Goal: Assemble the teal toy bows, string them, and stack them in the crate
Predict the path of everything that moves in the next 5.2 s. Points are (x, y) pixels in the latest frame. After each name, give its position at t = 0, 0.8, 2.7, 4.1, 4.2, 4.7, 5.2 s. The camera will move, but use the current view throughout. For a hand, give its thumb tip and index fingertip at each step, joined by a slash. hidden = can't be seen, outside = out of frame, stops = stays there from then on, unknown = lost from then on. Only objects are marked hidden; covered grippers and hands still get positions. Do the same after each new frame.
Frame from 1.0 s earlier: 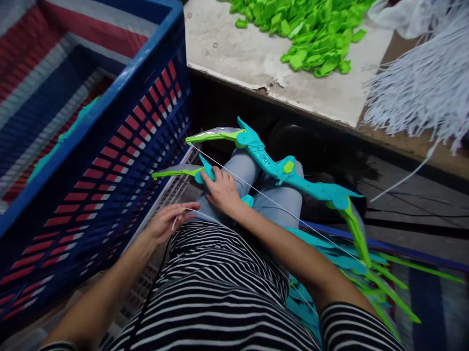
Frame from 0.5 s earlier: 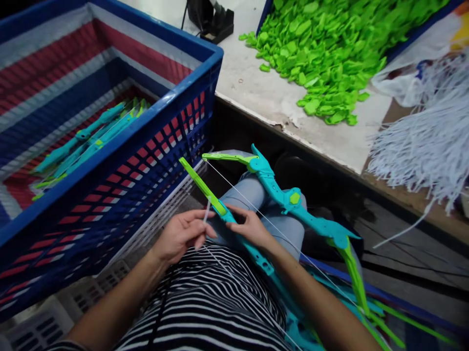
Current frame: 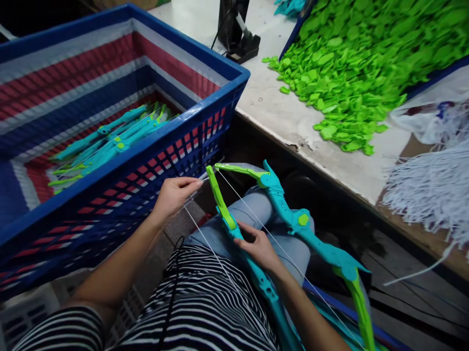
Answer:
teal and green toy bow: (264, 281) (258, 286) (251, 223) (248, 269) (247, 269) (253, 279) (268, 292)
white bowstring: (218, 259) (220, 261) (256, 286) (228, 262) (226, 263) (225, 264) (225, 276)
left hand: (205, 182)/(203, 181) (203, 174)/(201, 179) (221, 175)/(216, 175) (205, 186)/(205, 189) (203, 188)/(205, 190) (205, 196)/(206, 197) (241, 262)/(255, 264)
right hand: (233, 238)/(229, 218) (231, 242)/(227, 219) (205, 178)/(200, 179) (209, 185)/(204, 189) (207, 188)/(202, 191) (214, 190)/(209, 193) (293, 224)/(296, 212)

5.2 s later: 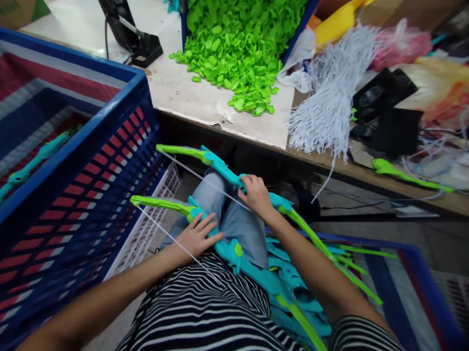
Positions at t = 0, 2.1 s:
teal and green toy bow: (251, 188) (59, 185)
teal and green toy bow: (236, 253) (13, 177)
left hand: (209, 241)/(221, 237) (14, 194)/(9, 193)
right hand: (241, 190)/(240, 179) (66, 128)/(70, 135)

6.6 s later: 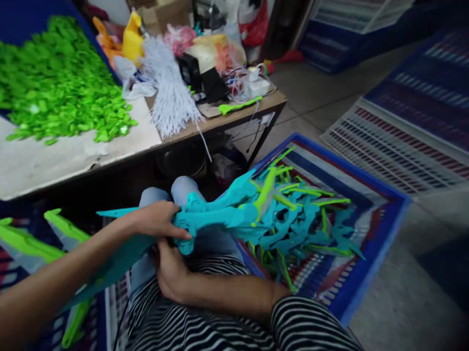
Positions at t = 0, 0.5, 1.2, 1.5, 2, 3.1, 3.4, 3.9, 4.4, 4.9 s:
teal and green toy bow: (187, 222) (161, 227) (153, 200) (158, 197) (161, 194) (155, 192) (156, 194) (162, 194) (165, 192) (168, 191)
teal and green toy bow: (192, 210) (163, 239) (171, 220) stops
teal and green toy bow: (185, 239) (168, 252) (170, 246) stops
small green plastic cap: hidden hidden hidden hidden (128, 133) (146, 167) (157, 193) (164, 195) (166, 191) (168, 187)
left hand: (192, 235)/(176, 224) (159, 231)/(156, 237) (140, 208)/(137, 201) (160, 196)/(152, 187) (164, 191)/(157, 186) (157, 182)/(156, 190) (159, 180)/(157, 189) (161, 187)/(158, 192) (164, 186)/(164, 181) (164, 202)/(165, 184)

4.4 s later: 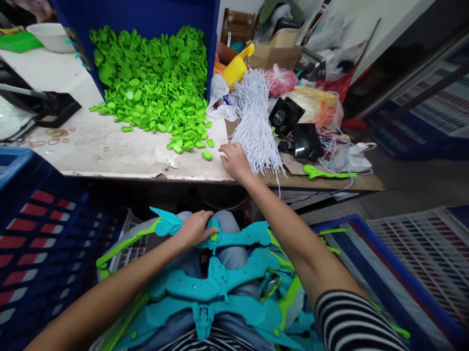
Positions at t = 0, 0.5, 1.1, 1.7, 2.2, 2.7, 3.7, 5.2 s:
teal and green toy bow: (213, 236) (217, 237) (231, 241) (217, 234) (217, 234) (216, 229) (206, 235) (207, 233)
small green plastic cap: (214, 235) (219, 232) (230, 233) hidden hidden hidden hidden hidden
small green plastic cap: hidden hidden (221, 169) (220, 172) (217, 234) (215, 238) (207, 229) (208, 228)
white bowstring: (278, 183) (278, 183) (278, 183) (278, 183) (278, 183) (278, 183) (332, 213) (302, 220)
left hand: (215, 229)/(214, 220) (209, 249)/(216, 226) (226, 251)/(228, 232) (224, 228)/(213, 231) (223, 226)/(215, 230) (222, 234)/(213, 228) (239, 255)/(244, 251) (281, 232)/(277, 239)
right hand: (220, 160)/(214, 156) (217, 152)/(212, 154) (217, 171)/(215, 167) (217, 174)/(218, 172) (217, 242)/(214, 237) (211, 243)/(214, 216) (342, 266)/(335, 266) (301, 242)/(310, 227)

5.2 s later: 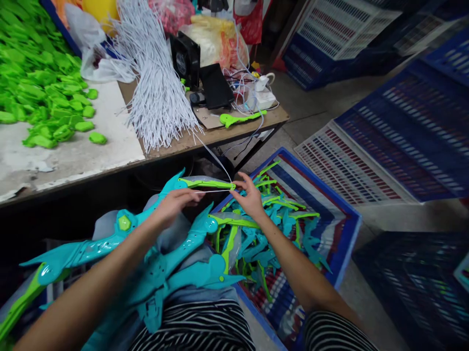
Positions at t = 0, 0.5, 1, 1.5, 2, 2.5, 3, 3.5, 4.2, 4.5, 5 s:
teal and green toy bow: (125, 227) (130, 223) (129, 231) (130, 232) (106, 247) (64, 277) (80, 270) (63, 282) (49, 298) (54, 298) (70, 289)
white bowstring: (222, 171) (83, 289) outside (11, 307) (9, 307) outside outside outside hidden outside outside
left hand: (198, 192)/(198, 200) outside outside outside outside outside outside outside outside outside outside
right hand: (230, 190)/(236, 173) (202, 193)/(202, 182) (97, 251)/(83, 247) (93, 252)/(88, 244) (96, 251)/(93, 241) outside outside outside outside outside outside

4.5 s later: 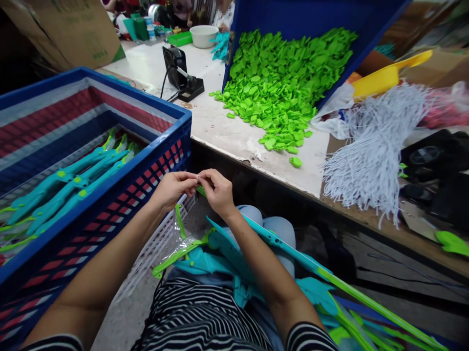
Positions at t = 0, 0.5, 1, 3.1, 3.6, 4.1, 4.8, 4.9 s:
teal and green toy bow: (275, 241) (275, 243) (289, 247) hidden hidden hidden hidden hidden
teal and green toy bow: (236, 257) (236, 257) (236, 257) (268, 233) (276, 231) (270, 231) stops
small green plastic cap: hidden hidden hidden hidden hidden (307, 179) (265, 229) (265, 227)
white bowstring: (199, 179) (208, 182) (320, 248) hidden hidden hidden hidden hidden
left hand: (201, 181)/(199, 180) (208, 182)/(207, 185) (214, 171)/(215, 164) unknown
right hand: (200, 177)/(197, 181) (210, 182)/(205, 186) (242, 224)/(244, 216) (237, 227)/(242, 211) (298, 163)/(302, 159) (304, 178)/(305, 176) (260, 236)/(259, 229) (261, 232)/(260, 226)

